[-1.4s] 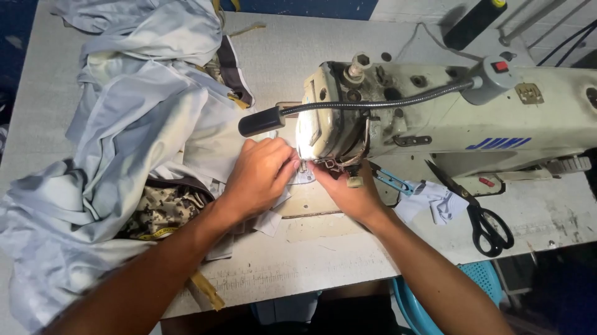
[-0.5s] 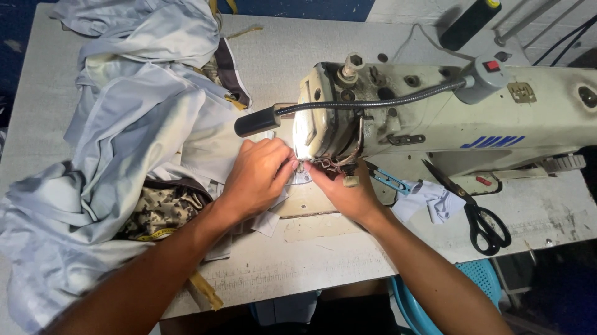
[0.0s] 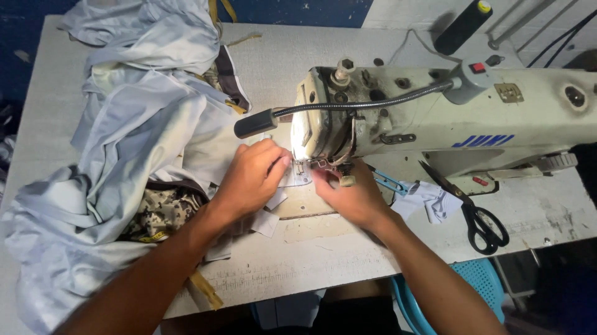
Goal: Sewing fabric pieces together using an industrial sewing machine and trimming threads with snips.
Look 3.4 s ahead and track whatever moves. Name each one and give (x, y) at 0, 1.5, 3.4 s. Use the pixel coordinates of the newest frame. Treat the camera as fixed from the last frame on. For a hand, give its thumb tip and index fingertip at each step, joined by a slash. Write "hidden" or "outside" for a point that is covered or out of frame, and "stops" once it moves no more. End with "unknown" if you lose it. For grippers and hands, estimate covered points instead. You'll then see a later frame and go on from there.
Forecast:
pale jersey with camouflage collar and yellow trim: (112, 223) (120, 271) hidden
left hand: (289, 160)/(288, 163) (117, 207)/(117, 190) unknown
right hand: (312, 178)/(322, 181) (291, 262)/(288, 247) (98, 256)/(79, 189)

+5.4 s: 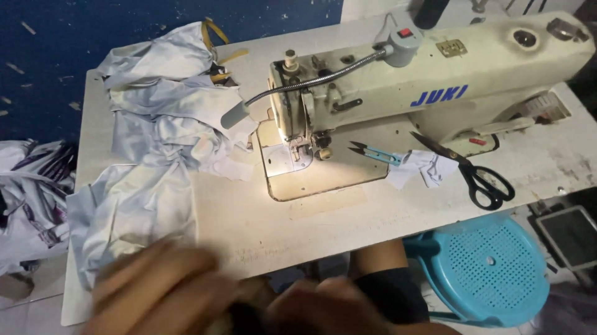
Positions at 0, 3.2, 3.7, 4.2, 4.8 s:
pale jersey with camouflage collar and yellow trim: hidden (184, 302) (204, 289) outside outside
right hand: (278, 331)/(273, 320) (204, 269)/(211, 254) (256, 253)/(239, 251) (324, 214)/(323, 218) (440, 246)/(398, 211)

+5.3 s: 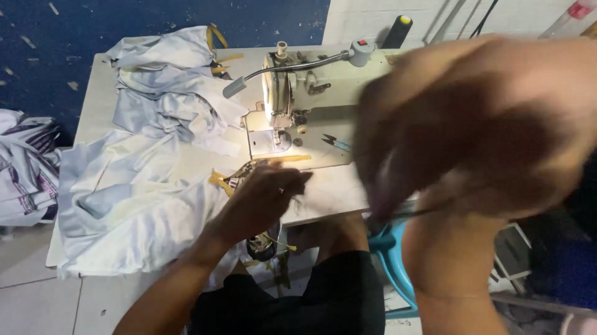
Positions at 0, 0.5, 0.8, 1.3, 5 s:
left hand: (284, 174)/(291, 167) (278, 172)/(274, 147) (144, 142)/(188, 183) (234, 140)/(255, 179) unknown
right hand: (407, 115)/(377, 121) (328, 106)/(309, 128) (287, 157)/(270, 129) (416, 60)/(376, 73) (345, 154)/(347, 149)

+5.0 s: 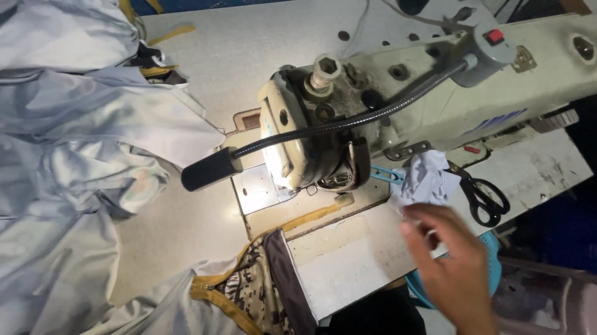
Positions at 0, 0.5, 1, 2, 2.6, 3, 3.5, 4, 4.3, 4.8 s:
pale jersey with camouflage collar and yellow trim: (191, 312) (191, 312) (129, 296) (125, 270) stops
right hand: (405, 226)/(403, 212) (311, 303)/(308, 278) (166, 213)/(164, 185) outside outside outside outside outside outside outside

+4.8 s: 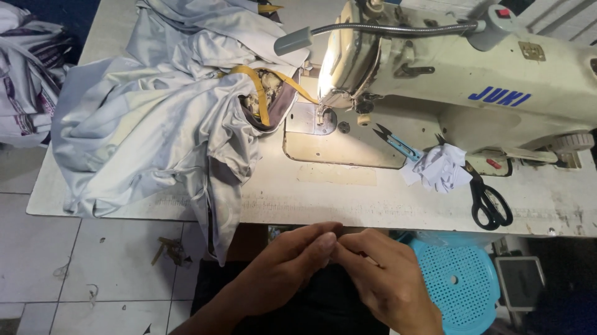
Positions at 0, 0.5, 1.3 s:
left hand: (323, 231)/(353, 236) (317, 232)/(341, 215) (314, 230)/(328, 222)
right hand: (337, 256)/(329, 241) (336, 242)/(334, 236) (335, 244)/(338, 252)

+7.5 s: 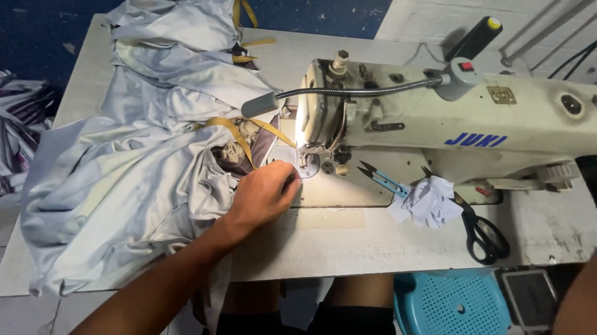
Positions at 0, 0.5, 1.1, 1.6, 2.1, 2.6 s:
pale jersey with camouflage collar and yellow trim: (168, 191) (168, 191) (168, 191) (168, 191) (191, 195) (183, 219)
left hand: (295, 182)/(292, 183) (326, 230)/(322, 235) (302, 204)/(312, 198) (287, 185)/(298, 176) (270, 140)/(270, 140) (244, 177)/(245, 158)

